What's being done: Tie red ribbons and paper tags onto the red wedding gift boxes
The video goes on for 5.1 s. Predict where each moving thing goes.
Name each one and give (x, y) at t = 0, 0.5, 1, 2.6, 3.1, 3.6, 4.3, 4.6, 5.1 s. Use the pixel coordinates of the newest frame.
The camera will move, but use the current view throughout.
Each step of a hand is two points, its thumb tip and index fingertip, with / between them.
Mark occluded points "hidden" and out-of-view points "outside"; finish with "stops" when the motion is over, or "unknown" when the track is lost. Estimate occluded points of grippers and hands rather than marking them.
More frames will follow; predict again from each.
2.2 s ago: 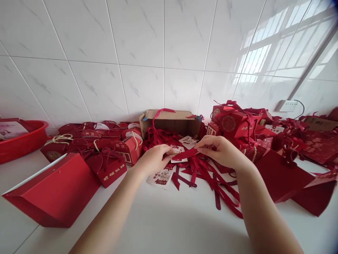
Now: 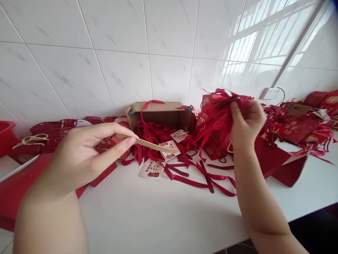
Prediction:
tan leather handle strap: (150, 145) (133, 136) (135, 138) hidden (225, 112) (221, 136) (226, 163) (223, 146) (218, 147)
bunch of red ribbons: (218, 123) (208, 148) (199, 169) stops
small red gift box with gold emblem and cord handles: (220, 111) (220, 111) (220, 111) (219, 107) (217, 104) stops
left hand: (133, 140)/(135, 141) (120, 130)/(119, 128) (122, 133)/(121, 131) unknown

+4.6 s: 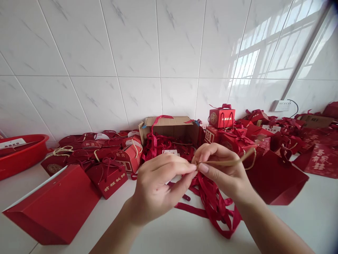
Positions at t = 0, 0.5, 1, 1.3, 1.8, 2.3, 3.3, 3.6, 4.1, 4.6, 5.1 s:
tan leather handle strap: (232, 163) (228, 164) (240, 177) (241, 177) (248, 189) (258, 198) outside outside outside outside outside
red triangular gift box: (54, 205) (54, 205) (54, 205) (54, 205) (54, 205) (54, 205) (159, 226) (183, 233) (189, 241) (186, 242) (185, 246)
left hand: (191, 173)/(200, 174) (192, 179)/(191, 183) (188, 170)/(186, 181) (184, 172)/(184, 184) (192, 176)/(192, 194) (104, 175)/(99, 179) (140, 224)/(138, 206) (167, 222)/(172, 211) (172, 224)/(178, 211) (173, 223)/(178, 214) (149, 195)/(153, 191)
right hand: (200, 166)/(204, 166) (197, 175)/(195, 175) (197, 173)/(194, 179) (194, 177)/(193, 182) (205, 191)/(199, 196) (218, 181)/(215, 188) (195, 224)/(193, 245) (213, 228)/(212, 235) (212, 229)/(207, 249) (213, 230)/(203, 250) (210, 231)/(198, 247)

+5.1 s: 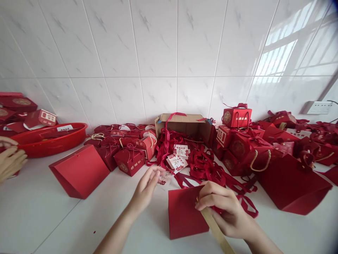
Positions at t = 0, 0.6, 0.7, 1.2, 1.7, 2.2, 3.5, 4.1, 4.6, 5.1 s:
tan leather handle strap: (217, 230) (218, 229) (216, 227) (236, 220) (259, 213) (236, 235) (212, 228) (206, 226) (208, 224) (207, 223)
white printed wedding tag: (161, 177) (152, 182) (135, 181) (192, 223) (187, 203) (191, 202) stops
left hand: (161, 174)/(164, 174) (148, 171)/(154, 168) (136, 169)/(143, 166) (167, 209)/(195, 219) (184, 200)/(181, 184) (191, 196)/(183, 181) (193, 196)/(187, 187) (194, 195)/(187, 189) (193, 196)/(187, 191) (193, 197)/(186, 193)
right hand: (208, 205)/(197, 212) (207, 208)/(199, 213) (208, 208)/(200, 214) (210, 209)/(204, 213) (222, 201)/(223, 200) (209, 204)/(211, 205) (201, 198)/(195, 196) stops

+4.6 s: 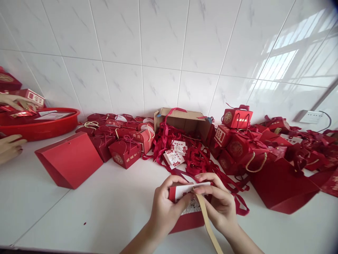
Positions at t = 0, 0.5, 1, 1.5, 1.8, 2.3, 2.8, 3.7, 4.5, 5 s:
tan leather handle strap: (206, 221) (206, 220) (225, 200) (196, 145) (188, 146) (174, 150) (179, 155) (186, 157) (182, 160) (191, 153)
red triangular gift box: (188, 212) (187, 212) (190, 208) (194, 187) hidden hidden hidden hidden hidden (191, 159)
white printed wedding tag: (189, 198) (188, 198) (189, 197) (193, 181) (202, 153) (188, 150) (194, 151) (202, 148) (176, 149) (181, 148)
left hand: (192, 192)/(186, 187) (191, 194)/(184, 189) (196, 204)/(187, 170) (201, 148)/(208, 123) (176, 137)/(191, 125) (182, 139)/(187, 134) (184, 145)/(192, 141) (186, 151)/(203, 150) (185, 155)/(187, 135) (186, 150)/(187, 134)
right hand: (198, 195)/(195, 193) (198, 195)/(194, 193) (194, 187)/(201, 182) (201, 176)/(211, 174) (203, 167)/(220, 167) (191, 160)/(201, 164) (196, 160)/(208, 163) (193, 150)/(189, 134) (193, 155)/(191, 155) (195, 151)/(198, 150)

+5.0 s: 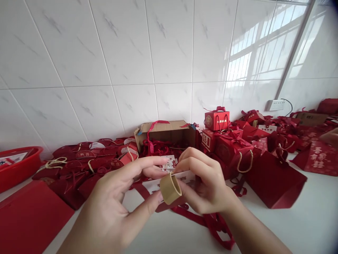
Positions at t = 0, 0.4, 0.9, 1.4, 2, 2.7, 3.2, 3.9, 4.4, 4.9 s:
tan leather handle strap: (170, 189) (162, 173) (254, 101) hidden hidden hidden hidden hidden hidden hidden
red triangular gift box: (170, 199) (165, 203) (252, 108) hidden hidden hidden hidden hidden hidden hidden
white printed wedding tag: (156, 186) (165, 192) (252, 110) hidden hidden hidden hidden hidden hidden hidden
bunch of red ribbons: (214, 222) (214, 222) (214, 222) (214, 222) (203, 194) (207, 199) (208, 197) (205, 196) (206, 199) (205, 201)
left hand: (162, 187)/(161, 163) (161, 171)/(157, 151) (155, 161)/(144, 142) (137, 159)/(126, 139) (126, 156)/(121, 145) (136, 158)/(132, 149) (135, 162)/(133, 150) (130, 170)/(136, 162) (143, 171)/(148, 165) (151, 179)/(160, 171)
right hand: (175, 183)/(177, 183) (176, 184)/(178, 174) (247, 123)/(257, 114) (238, 125)/(233, 116) (186, 173)/(187, 169) (200, 194)/(189, 174) (189, 182)/(183, 186) (187, 178)/(188, 174) (188, 182)/(189, 179) (185, 187)/(186, 184)

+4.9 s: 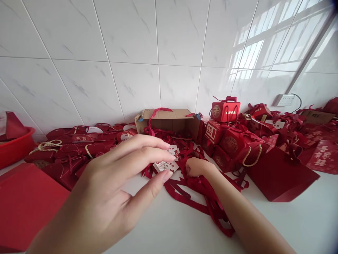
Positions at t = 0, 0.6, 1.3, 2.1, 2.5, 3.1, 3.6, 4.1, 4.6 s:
bunch of red ribbons: (206, 190) (206, 192) (211, 186) (212, 191) (213, 191) (206, 197) stops
small gold screw stud: hidden hidden hidden (180, 152) (180, 152) (181, 152) (187, 161) (184, 155) (191, 172)
left hand: (161, 170)/(172, 162) (165, 173)/(177, 167) (171, 169)/(178, 163) (181, 154)/(178, 156) (177, 153)/(178, 156) (176, 154)/(177, 159) (185, 165)/(188, 167) (174, 156)/(186, 151) (184, 164)/(193, 163)
right hand: (186, 177)/(187, 174) (188, 183)/(188, 178) (195, 160)/(193, 157) (197, 157)/(196, 156) (197, 151)/(195, 145) (183, 160)/(185, 152) (190, 169)/(190, 161) (190, 159)/(191, 155) (192, 174)/(192, 173)

